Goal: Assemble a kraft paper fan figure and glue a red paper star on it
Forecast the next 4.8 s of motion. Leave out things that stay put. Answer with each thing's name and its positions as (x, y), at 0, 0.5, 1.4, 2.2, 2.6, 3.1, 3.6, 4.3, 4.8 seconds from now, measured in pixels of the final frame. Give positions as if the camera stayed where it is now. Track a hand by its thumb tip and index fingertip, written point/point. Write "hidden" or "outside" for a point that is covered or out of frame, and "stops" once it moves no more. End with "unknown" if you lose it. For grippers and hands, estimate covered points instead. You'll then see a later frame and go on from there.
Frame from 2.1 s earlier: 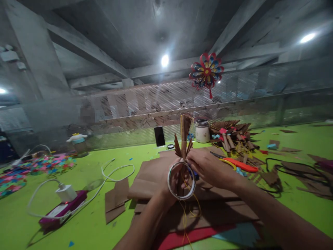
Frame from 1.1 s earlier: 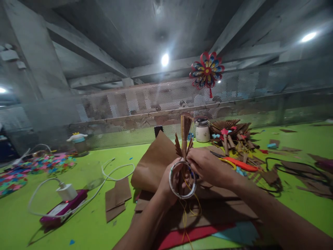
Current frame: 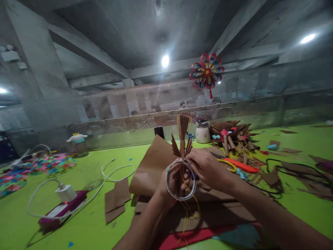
white looped tie strip: (181, 181) (179, 181) (179, 183) (177, 180) (177, 180) (178, 182) (174, 181) (176, 186) (177, 185)
right hand: (190, 161)/(189, 167) (188, 162)/(188, 166) (187, 160)/(188, 166) (187, 160)/(186, 163) (188, 161)/(188, 165) (187, 160)/(186, 164) (187, 159)/(185, 162) stops

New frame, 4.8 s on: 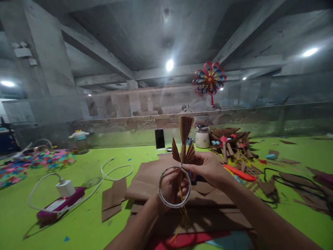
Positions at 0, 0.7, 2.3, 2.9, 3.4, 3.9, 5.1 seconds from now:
left hand: (183, 170)/(186, 173) (183, 171)/(187, 175) (182, 163)/(185, 162) (184, 166)/(183, 167) (185, 165)/(185, 165) unknown
right hand: (183, 166)/(182, 166) (186, 169)/(185, 169) (183, 166)/(183, 169) (185, 166)/(183, 170) (186, 166)/(183, 170) (187, 166)/(184, 171) (187, 166)/(185, 172)

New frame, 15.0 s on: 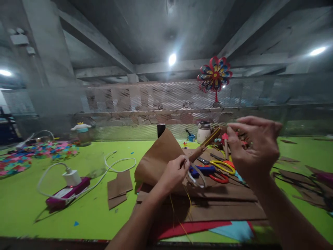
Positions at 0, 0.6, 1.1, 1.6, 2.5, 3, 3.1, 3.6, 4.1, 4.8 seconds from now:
pleated kraft paper fan figure: (197, 153) (189, 150) (186, 144) (187, 144) (183, 145) (188, 145) (187, 145) (191, 145) (192, 148) (188, 145)
white looped tie strip: (196, 175) (191, 177) (196, 167) (190, 162) (196, 165) (199, 163) (199, 164) (199, 159) (194, 159) (192, 157)
left hand: (191, 163)/(191, 167) (188, 162)/(187, 161) (186, 159)/(185, 159) (187, 162)/(187, 153) (185, 162)/(188, 158) (190, 166)/(188, 169) (193, 167)/(186, 170) (192, 160)/(190, 163) (188, 162)/(187, 154) (190, 158)/(188, 162)
right hand: (225, 136)/(225, 130) (192, 164)/(190, 169) (211, 160)/(204, 154) (198, 173)/(197, 183) (210, 173)/(211, 184) (214, 170)/(215, 180) (213, 169)/(215, 179) (211, 166)/(211, 176) (202, 164)/(203, 172) (203, 164)/(203, 174)

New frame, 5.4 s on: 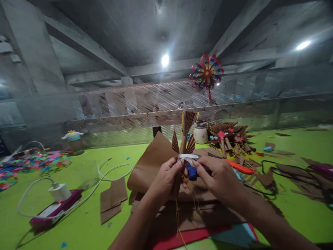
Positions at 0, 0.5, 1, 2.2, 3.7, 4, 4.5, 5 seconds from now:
white looped tie strip: (188, 157) (188, 156) (188, 158) (181, 156) (180, 157) (182, 157) stops
left hand: (183, 161)/(186, 164) (183, 161)/(186, 166) (185, 161)/(186, 164) (181, 160)/(186, 167) (187, 163)/(184, 168) (185, 161)/(189, 169) (186, 161)/(189, 168) (185, 163)/(189, 171)

